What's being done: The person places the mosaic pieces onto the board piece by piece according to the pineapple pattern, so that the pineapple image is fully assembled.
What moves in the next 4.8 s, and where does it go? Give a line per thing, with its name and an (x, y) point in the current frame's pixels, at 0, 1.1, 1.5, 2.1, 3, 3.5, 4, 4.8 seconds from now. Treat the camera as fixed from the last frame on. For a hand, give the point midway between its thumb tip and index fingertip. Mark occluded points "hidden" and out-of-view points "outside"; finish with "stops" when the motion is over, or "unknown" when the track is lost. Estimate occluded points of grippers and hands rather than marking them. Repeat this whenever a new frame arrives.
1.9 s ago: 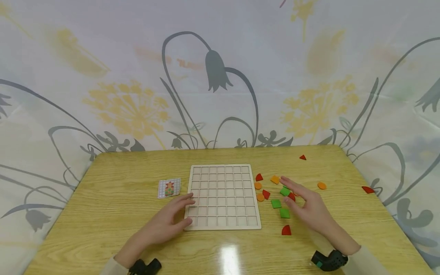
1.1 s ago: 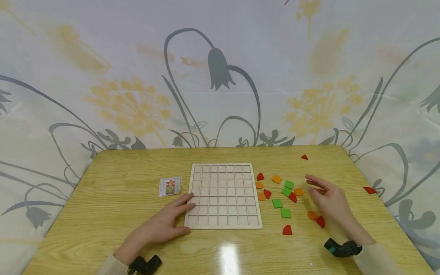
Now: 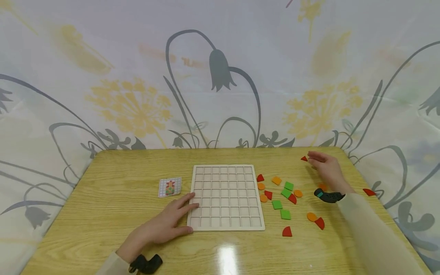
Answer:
red triangle piece: (304, 159) (303, 160) (303, 160) (303, 160) (302, 162) (300, 163) (291, 164) (293, 164)
right hand: (310, 155) (306, 158) (304, 158) (303, 159) (300, 162) (301, 163) (296, 164) (291, 166)

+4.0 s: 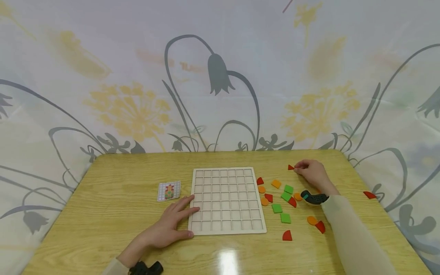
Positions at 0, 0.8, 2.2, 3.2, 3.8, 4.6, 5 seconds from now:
red triangle piece: (291, 167) (292, 167) (232, 177) (226, 172) stops
right hand: (295, 167) (291, 169) (234, 177) (228, 171) (227, 172) (227, 173) (230, 169)

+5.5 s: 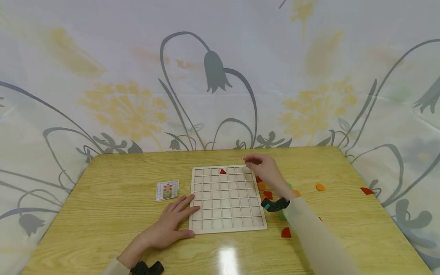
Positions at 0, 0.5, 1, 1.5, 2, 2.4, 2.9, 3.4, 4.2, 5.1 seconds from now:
red quarter-circle piece: (258, 180) (258, 180) (258, 179) (260, 177) (263, 175) (257, 173) (241, 175) (224, 177) (215, 177) (214, 177)
right hand: (247, 161) (260, 173) (259, 177) (260, 179) (262, 176) (257, 172) (242, 174) (226, 174) (217, 176) (216, 175)

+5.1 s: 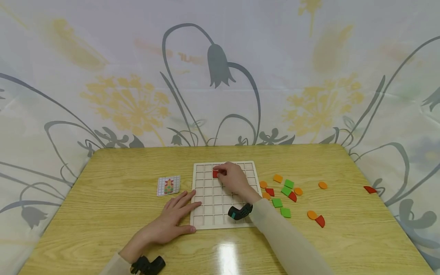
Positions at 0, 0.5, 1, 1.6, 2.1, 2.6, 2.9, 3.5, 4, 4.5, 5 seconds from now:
right hand: (217, 172) (219, 171) (217, 173) (215, 173) (216, 174) (218, 173) (218, 173) (219, 174) (225, 165) (253, 162) (280, 169)

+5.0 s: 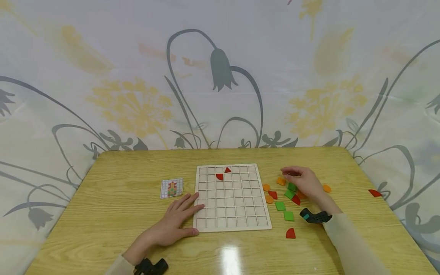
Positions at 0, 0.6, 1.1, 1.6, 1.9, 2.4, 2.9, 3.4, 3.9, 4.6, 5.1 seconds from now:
orange square piece: (281, 181) (281, 181) (281, 181) (282, 179) (284, 176) (266, 175) (241, 173) (230, 176) stops
right hand: (283, 172) (281, 178) (281, 179) (282, 178) (284, 176) (265, 175) (242, 173) (230, 176) stops

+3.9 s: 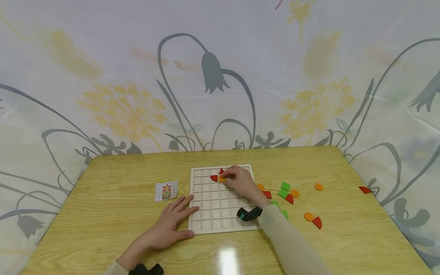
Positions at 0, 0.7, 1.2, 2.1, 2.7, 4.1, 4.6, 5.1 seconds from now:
red quarter-circle piece: (289, 199) (289, 199) (289, 199) (289, 199) (289, 198) (265, 186) (244, 177) (233, 176)
right hand: (224, 179) (224, 179) (224, 179) (265, 179) (287, 197) (268, 184) (248, 176) (237, 175)

